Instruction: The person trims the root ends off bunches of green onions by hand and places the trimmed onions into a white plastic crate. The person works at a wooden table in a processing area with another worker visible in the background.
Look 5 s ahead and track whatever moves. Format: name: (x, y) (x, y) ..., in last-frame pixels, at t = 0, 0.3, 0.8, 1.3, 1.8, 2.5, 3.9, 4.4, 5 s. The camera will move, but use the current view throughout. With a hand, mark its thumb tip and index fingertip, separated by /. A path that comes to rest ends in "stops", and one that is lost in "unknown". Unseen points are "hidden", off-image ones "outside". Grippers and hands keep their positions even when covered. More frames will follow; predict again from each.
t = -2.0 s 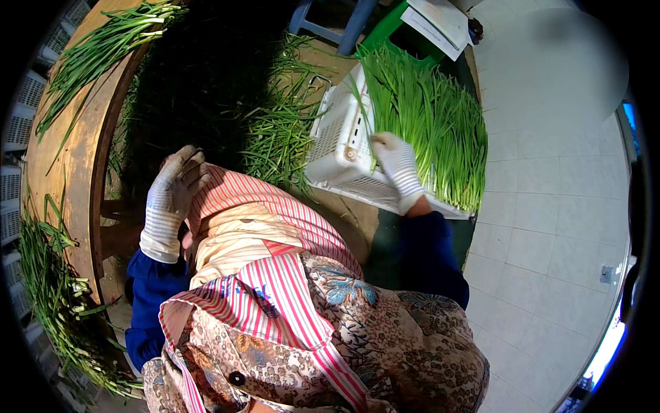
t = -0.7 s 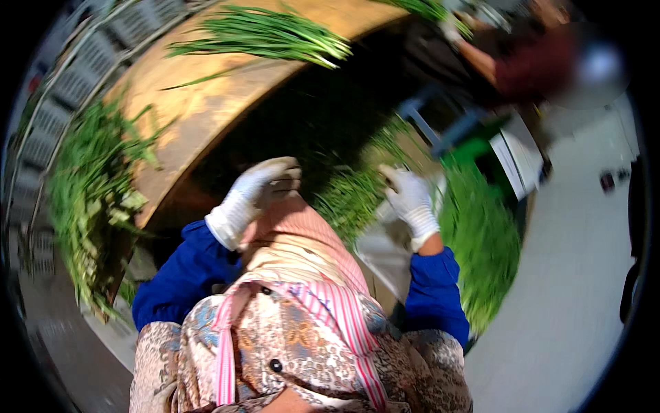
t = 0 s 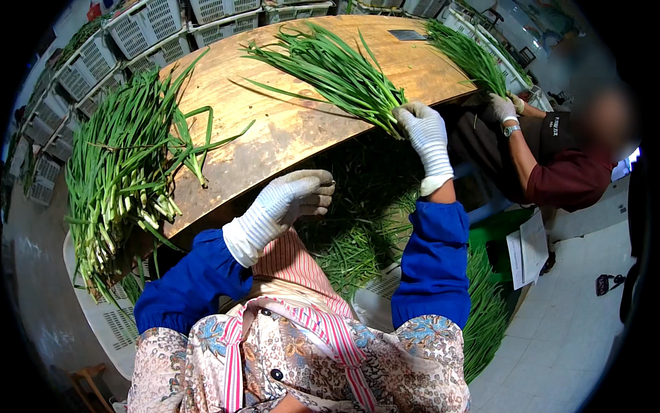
bunch of green onions: (345, 91) (314, 124) (292, 144) (288, 153) (272, 129) (287, 147) (302, 151) (302, 160) (258, 144)
left hand: (316, 177)/(328, 177) (342, 146)/(352, 148) (340, 178)/(345, 179) (335, 182)/(342, 181) (301, 153)/(312, 153) (324, 170)/(328, 171) (322, 179)/(328, 178) (331, 192)/(336, 186) (294, 162)/(310, 160)
right hand: (394, 111)/(398, 114) (355, 183)/(363, 175) (349, 194)/(345, 190) (378, 208)/(374, 212) (392, 108)/(395, 107) (355, 198)/(354, 199) (338, 197)/(338, 190) (340, 192)/(334, 181) (384, 158)/(387, 148)

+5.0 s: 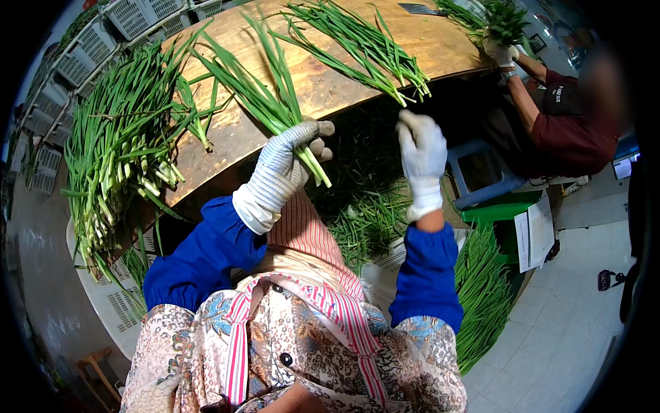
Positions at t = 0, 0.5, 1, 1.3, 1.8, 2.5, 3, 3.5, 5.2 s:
bunch of green onions: (270, 105) (269, 106) (260, 111) (269, 116) (238, 102) (302, 128) (285, 119) (226, 86) (264, 111)
left hand: (308, 124)/(324, 123) (308, 123)/(316, 119) (305, 133)/(312, 132) (310, 134)/(322, 131) (277, 107)/(285, 110) (342, 151)/(346, 148) (329, 145)/(337, 142) (255, 95)/(264, 95) (309, 127)/(317, 122)
right hand: (400, 127)/(404, 116) (409, 98)/(405, 91) (348, 162)/(345, 153) (337, 156)/(332, 154) (332, 121)/(341, 104) (353, 161)/(349, 161) (355, 181)/(360, 161) (387, 172)/(385, 160) (390, 127)/(388, 120)

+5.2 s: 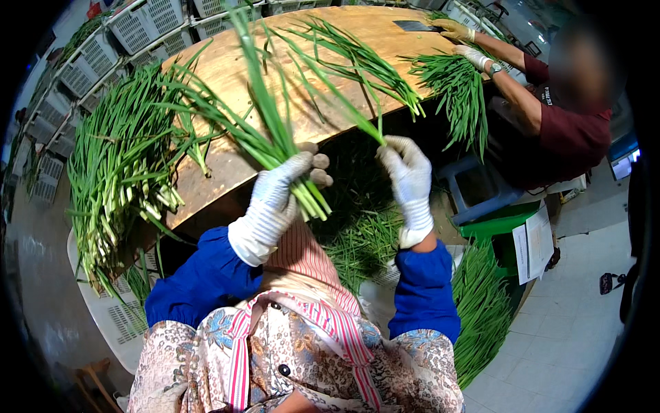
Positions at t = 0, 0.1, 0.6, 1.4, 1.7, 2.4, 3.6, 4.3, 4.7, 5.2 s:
bunch of green onions: (260, 136) (284, 137) (289, 146) (249, 118) (235, 112) (241, 121) (250, 119) (298, 138) (276, 128) (243, 113)
left hand: (304, 153)/(311, 147) (324, 161)/(331, 158) (332, 168)/(333, 162) (284, 133)/(289, 123) (270, 126)/(274, 120) (281, 134)/(286, 129) (295, 134)/(296, 122) (339, 170)/(344, 161) (329, 155)/(335, 147) (295, 135)/(296, 124)
right hand: (383, 150)/(382, 142) (361, 186)/(361, 175) (360, 183)/(355, 185) (412, 127)/(409, 121) (425, 139)/(423, 134) (386, 86)/(386, 86) (384, 142)/(387, 134) (352, 180)/(353, 174) (359, 204)/(374, 172) (394, 148)/(401, 138)

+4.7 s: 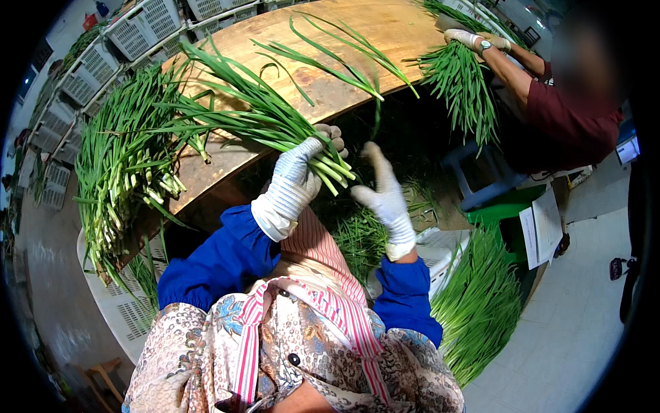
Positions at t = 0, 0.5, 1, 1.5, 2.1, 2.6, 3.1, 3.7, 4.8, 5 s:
bunch of green onions: (268, 116) (236, 104) (254, 104) (224, 105) (212, 102) (301, 95) (351, 145) (350, 183) (307, 124) (314, 129)
loose green onion leaf: (297, 85) (297, 85) (297, 85) (297, 85) (296, 100) (373, 52) stops
left hand: (320, 138)/(326, 130) (285, 119)/(286, 110) (299, 117)/(303, 108) (263, 118)/(269, 111) (241, 111)/(253, 95) (334, 141)/(336, 127) (326, 225)/(333, 216) (273, 251)/(275, 241) (345, 160)/(354, 148) (332, 192)/(340, 185)
right hand: (356, 185)/(369, 154) (387, 129)/(393, 119) (345, 144)/(343, 133) (362, 104)/(365, 86) (315, 101)/(313, 96) (354, 116)/(345, 102) (342, 178)/(318, 148) (291, 225)/(279, 219) (385, 171)/(357, 154) (330, 180)/(355, 150)

